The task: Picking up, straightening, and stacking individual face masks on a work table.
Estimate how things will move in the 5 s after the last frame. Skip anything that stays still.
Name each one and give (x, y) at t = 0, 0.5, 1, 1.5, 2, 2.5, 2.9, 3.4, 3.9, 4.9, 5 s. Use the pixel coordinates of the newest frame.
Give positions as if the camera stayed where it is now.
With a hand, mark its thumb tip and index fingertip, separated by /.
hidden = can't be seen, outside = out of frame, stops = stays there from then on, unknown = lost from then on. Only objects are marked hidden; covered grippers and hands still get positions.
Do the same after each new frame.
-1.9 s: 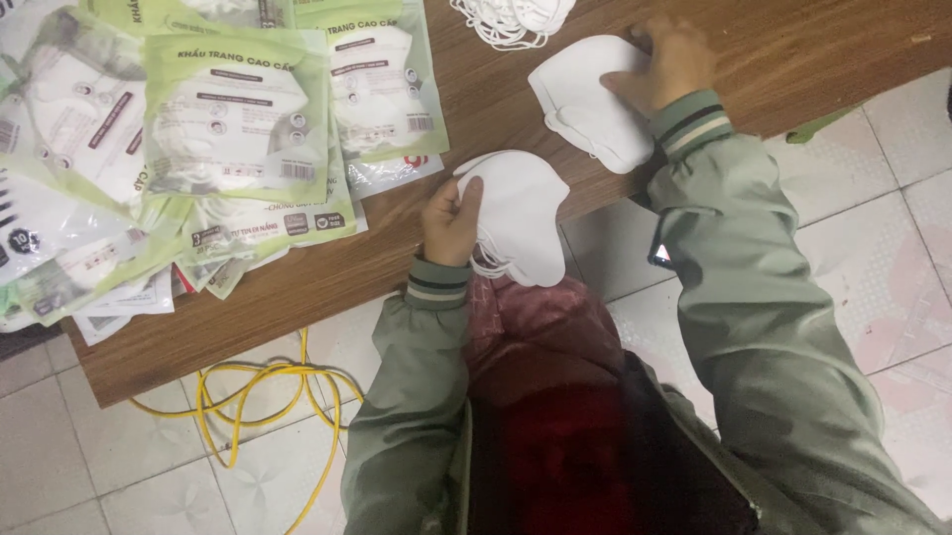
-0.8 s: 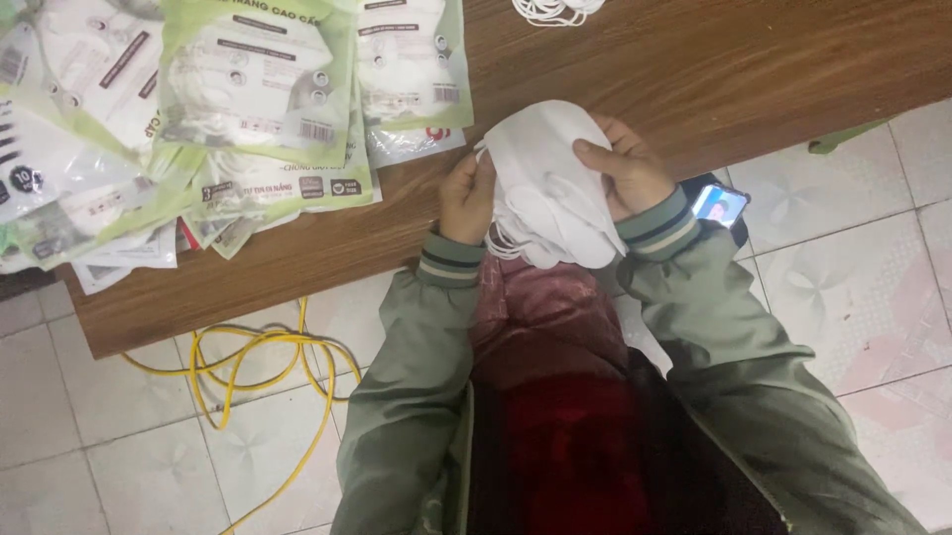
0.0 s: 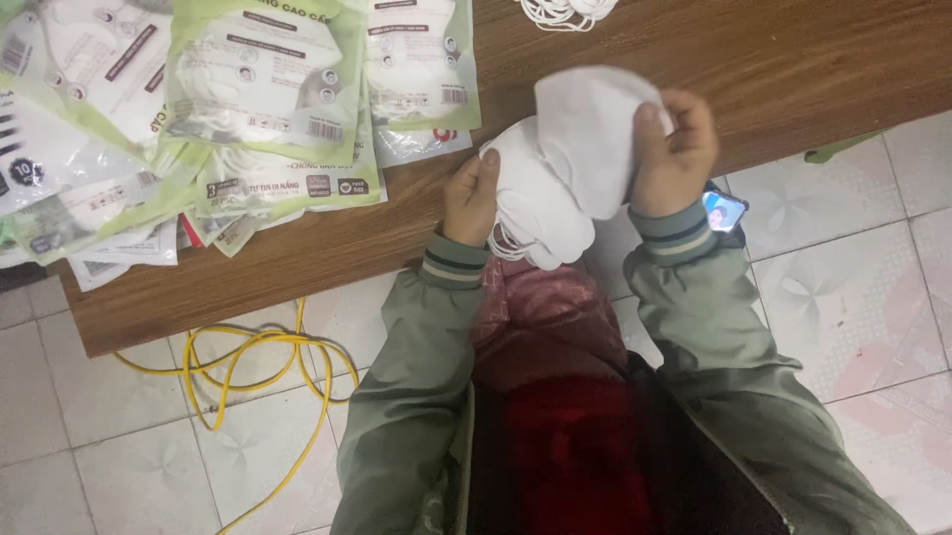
small stack of white face masks: (533, 205) (544, 191) (544, 189) (545, 186) (552, 196) (545, 194) (545, 192) (544, 194) (543, 205) (531, 208) (532, 211)
large pile of white face masks: (568, 9) (568, 9) outside outside (652, 26) stops
white folded face mask: (593, 137) (548, 178) hidden hidden hidden hidden hidden hidden hidden hidden hidden
white folded face mask: hidden hidden hidden hidden (672, 3) outside (649, 5) (644, 9) (610, 92) (587, 144) (563, 162)
left hand: (491, 152)/(511, 162) (486, 153)/(509, 145) (504, 162)/(513, 151) (502, 159)/(488, 191) (505, 170)/(519, 153) (510, 173)/(517, 161) (509, 171)/(517, 158) (508, 171)/(517, 160) (506, 166)/(514, 156) (477, 151)/(501, 146) (477, 150)/(499, 141)
right hand: (647, 107)/(656, 95) (570, 131)/(574, 120) outside outside (677, 6)/outside (652, 20)/outside (653, 19)/outside (668, 9)/outside (649, 26)/outside (625, 95)/(627, 92) (605, 108)/(606, 105)

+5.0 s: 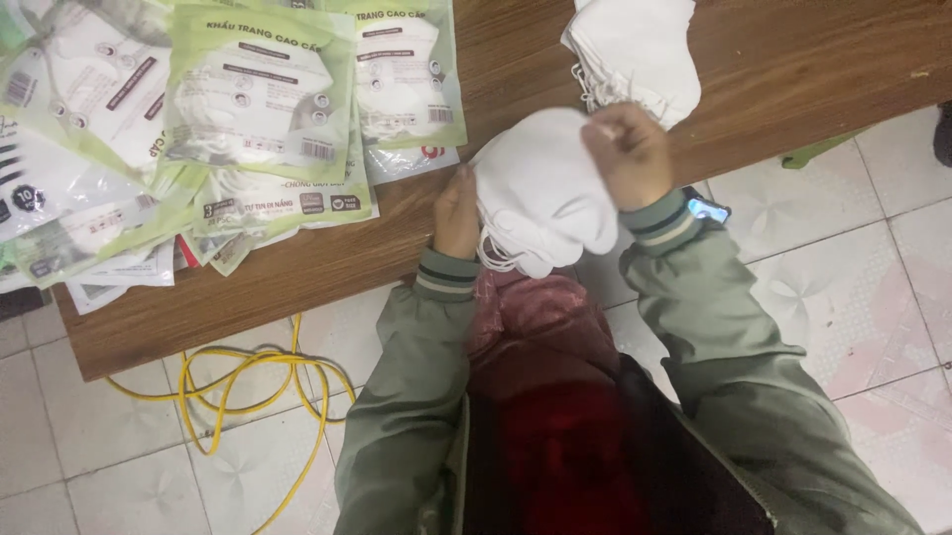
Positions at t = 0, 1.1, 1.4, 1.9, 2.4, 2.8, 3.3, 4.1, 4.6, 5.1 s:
small stack of white face masks: (524, 223) (527, 203) (529, 205) (536, 206) (526, 233) (502, 218) (482, 216) (511, 211) (494, 205) (486, 196)
white folded face mask: (638, 48) (623, 24) (619, 23) (547, 180) hidden hidden hidden hidden hidden hidden
left hand: (468, 168)/(489, 158) (489, 177)/(497, 170) (491, 178)/(498, 172) (476, 172)/(490, 179) (474, 201)/(458, 175) (458, 183)/(477, 155) (480, 187)/(480, 154) (512, 188)/(487, 144) (503, 202)/(465, 149) (495, 197)/(465, 155)
right hand: (587, 125)/(587, 121) (625, 48)/outside (639, 39)/outside (573, 135)/(582, 113) (579, 200)/(566, 175) (509, 215)/(509, 191) (483, 220)/(488, 186) (522, 187)/(515, 173) (515, 223)/(517, 173) (514, 208)/(515, 154)

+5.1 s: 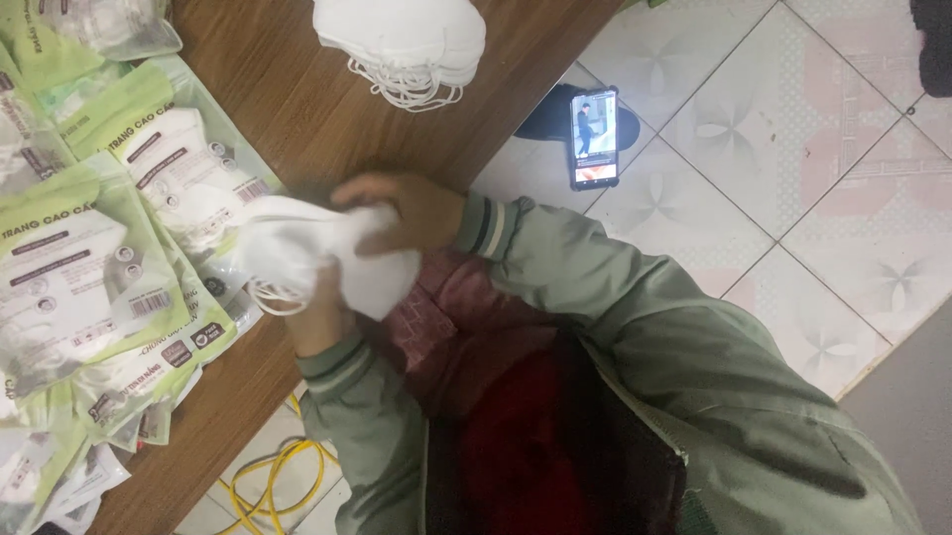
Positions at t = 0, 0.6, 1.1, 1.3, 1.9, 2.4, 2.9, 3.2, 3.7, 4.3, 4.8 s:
small stack of white face masks: (327, 256) (310, 251) (308, 249) (306, 248) (306, 247) (307, 249) (304, 254) (310, 253) (304, 255) stops
left hand: (336, 253)/(285, 228) (299, 255)/(291, 230) (293, 255)/(291, 227) (295, 255)/(290, 226) (299, 256)/(292, 226) (299, 260)/(292, 228) (294, 260)/(284, 229) stops
right hand: (357, 254)/(331, 198) (373, 230)/(336, 198) (371, 206)/(339, 182) (365, 205)/(336, 161) (367, 208)/(354, 209) (366, 204)/(350, 207) (364, 209)/(346, 196) (367, 202)/(356, 201) (355, 209)/(334, 192) (356, 212)/(334, 187) (361, 217)/(332, 173)

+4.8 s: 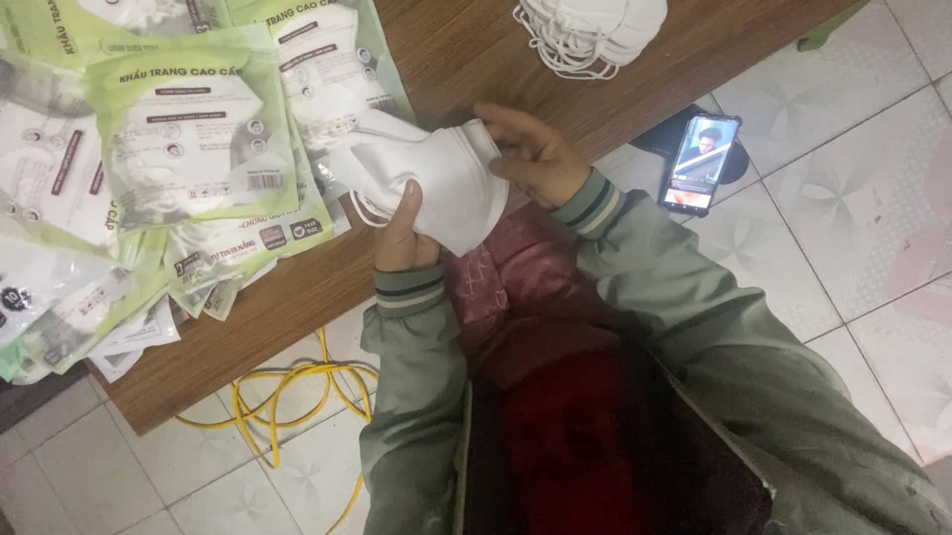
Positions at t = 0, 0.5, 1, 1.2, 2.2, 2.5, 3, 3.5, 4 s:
small stack of white face masks: (424, 181) (427, 179) (428, 179) (429, 179) (429, 174) (434, 176) (440, 175) (443, 154) (431, 155)
left hand: (415, 182)/(410, 153) (418, 184)/(407, 155) (421, 186)/(410, 156) (422, 189)/(410, 161) (428, 186)/(416, 158) (424, 180)/(418, 154) (436, 181)/(421, 156) (461, 187)/(397, 153) (442, 202)/(410, 176)
right hand: (489, 162)/(480, 110) (488, 167)/(475, 139) (486, 163)/(474, 137) (490, 167)/(476, 146) (489, 156)/(476, 123) (491, 167)/(476, 146) (489, 163)/(478, 106) (490, 158)/(486, 106) (497, 162)/(491, 97)

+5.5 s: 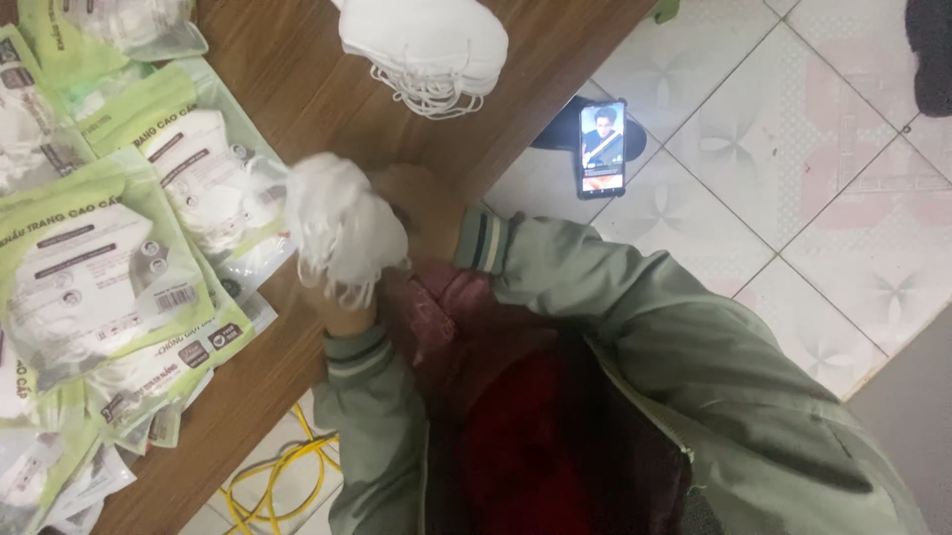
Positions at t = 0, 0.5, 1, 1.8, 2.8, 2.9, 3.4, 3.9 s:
small stack of white face masks: (342, 223) (336, 184) (364, 71) (380, 280) (354, 239) (345, 186) (335, 93) outside
large pile of white face masks: (424, 46) (424, 46) (424, 46) (424, 46) (424, 46) (424, 46) (364, 94) outside
left hand: (378, 236)/(344, 231) (379, 239)/(348, 239) (346, 251)/(341, 239) (354, 264)/(340, 228) (334, 258)/(313, 238) (348, 260)/(302, 235) (318, 280)/(298, 261) (317, 277)/(313, 263)
right hand: (359, 249)/(371, 215) (360, 220)/(364, 155) (383, 87)/(394, 33) (397, 273)/(367, 265) (385, 227)/(369, 159) (382, 177)/(363, 86) (381, 161)/(340, 110) outside

